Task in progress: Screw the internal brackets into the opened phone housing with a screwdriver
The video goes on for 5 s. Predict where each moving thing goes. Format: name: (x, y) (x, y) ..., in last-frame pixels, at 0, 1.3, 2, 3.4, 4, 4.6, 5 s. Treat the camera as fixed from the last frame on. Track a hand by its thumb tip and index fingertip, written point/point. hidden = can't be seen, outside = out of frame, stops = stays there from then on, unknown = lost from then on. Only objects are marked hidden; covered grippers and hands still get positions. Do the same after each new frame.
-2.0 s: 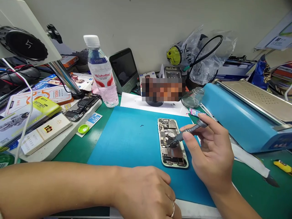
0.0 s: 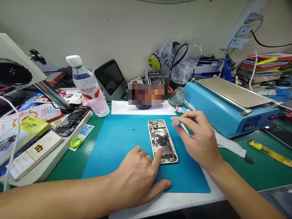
grey precision screwdriver: (178, 123) (199, 118) (195, 123) (209, 128) (208, 128) (205, 129) (201, 130)
left hand: (170, 184)/(160, 150) (166, 176)/(163, 152) (166, 177)/(162, 153) (168, 179)/(171, 158) (168, 178)/(171, 159) (167, 178)/(171, 160) (167, 178)/(168, 162)
right hand: (175, 122)/(171, 119) (193, 120)/(190, 116) (200, 121)/(197, 134) (198, 121)/(208, 141) (196, 121)/(207, 140) (196, 123)/(207, 141) (192, 124)/(203, 142)

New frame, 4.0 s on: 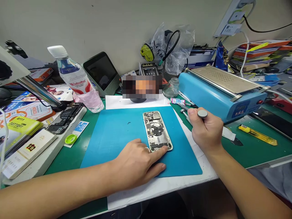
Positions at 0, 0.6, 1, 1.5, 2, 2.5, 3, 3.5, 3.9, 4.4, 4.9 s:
grey precision screwdriver: (201, 114) (198, 115) (195, 116) (183, 126) (185, 122) (194, 120) (198, 120) (180, 119) (176, 120) (174, 121) (167, 122)
left hand: (164, 164)/(167, 147) (163, 164)/(167, 148) (163, 164)/(165, 150) stops
right hand: (190, 108)/(201, 126) (189, 110)/(200, 126) (185, 112)/(196, 128) (174, 122)/(187, 132) (185, 122)/(188, 133) (205, 117)/(197, 133) (187, 114)/(201, 131) (181, 121)/(177, 124) (175, 119)/(163, 118) (176, 117)/(166, 118) (179, 123)/(165, 122)

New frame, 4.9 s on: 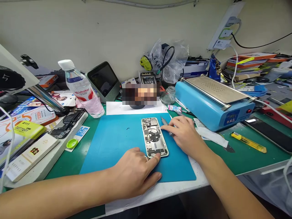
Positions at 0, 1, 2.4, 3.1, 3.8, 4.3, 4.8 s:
grey precision screwdriver: hidden (182, 122) (188, 118) (183, 116) (182, 113) (187, 122) (191, 114)
right hand: (174, 129)/(161, 128) (188, 115)/(180, 114) (182, 121)/(186, 111) (182, 114)/(185, 106) (179, 118)/(178, 110) (181, 122)/(175, 120) (189, 115)/(181, 117)

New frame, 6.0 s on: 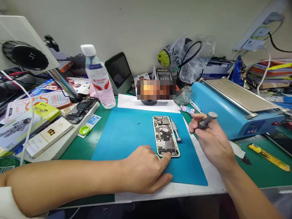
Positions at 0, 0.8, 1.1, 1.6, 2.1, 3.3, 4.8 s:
grey precision screwdriver: (204, 122) (186, 139) (180, 139) (181, 141) (177, 140) (176, 140) (179, 141)
right hand: (194, 123)/(192, 120) (179, 140)/(189, 126) (171, 140)/(182, 133) (171, 141)/(182, 133) (173, 142)/(179, 125) (171, 143)/(177, 124) (172, 142)/(183, 122)

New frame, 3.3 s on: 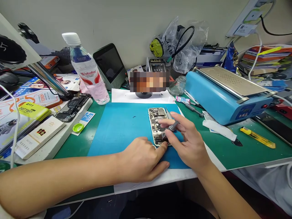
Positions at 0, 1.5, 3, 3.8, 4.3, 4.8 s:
grey precision screwdriver: (171, 129) (174, 129) (169, 129) (173, 128) (181, 127) (183, 127)
left hand: (168, 163)/(165, 147) (168, 163)/(166, 145) (167, 162)/(160, 153) (168, 163)/(163, 149) (168, 163)/(165, 145) (168, 164)/(165, 145)
right hand: (166, 132)/(171, 113) (168, 132)/(176, 110) (165, 133)/(171, 114) (169, 132)/(175, 111) (177, 129)/(186, 108) (177, 130)/(185, 110)

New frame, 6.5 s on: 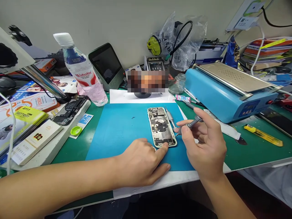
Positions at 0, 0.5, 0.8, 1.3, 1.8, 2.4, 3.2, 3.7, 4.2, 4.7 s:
grey precision screwdriver: (190, 125) (187, 126) (186, 127) (184, 130) (184, 130) (186, 127) stops
right hand: (183, 127)/(194, 108) (180, 129)/(190, 109) (179, 129)/(188, 109) (180, 132)/(188, 114) (181, 132)/(188, 113) (183, 130)/(189, 111) (180, 130)/(187, 112) (183, 130)/(190, 111) stops

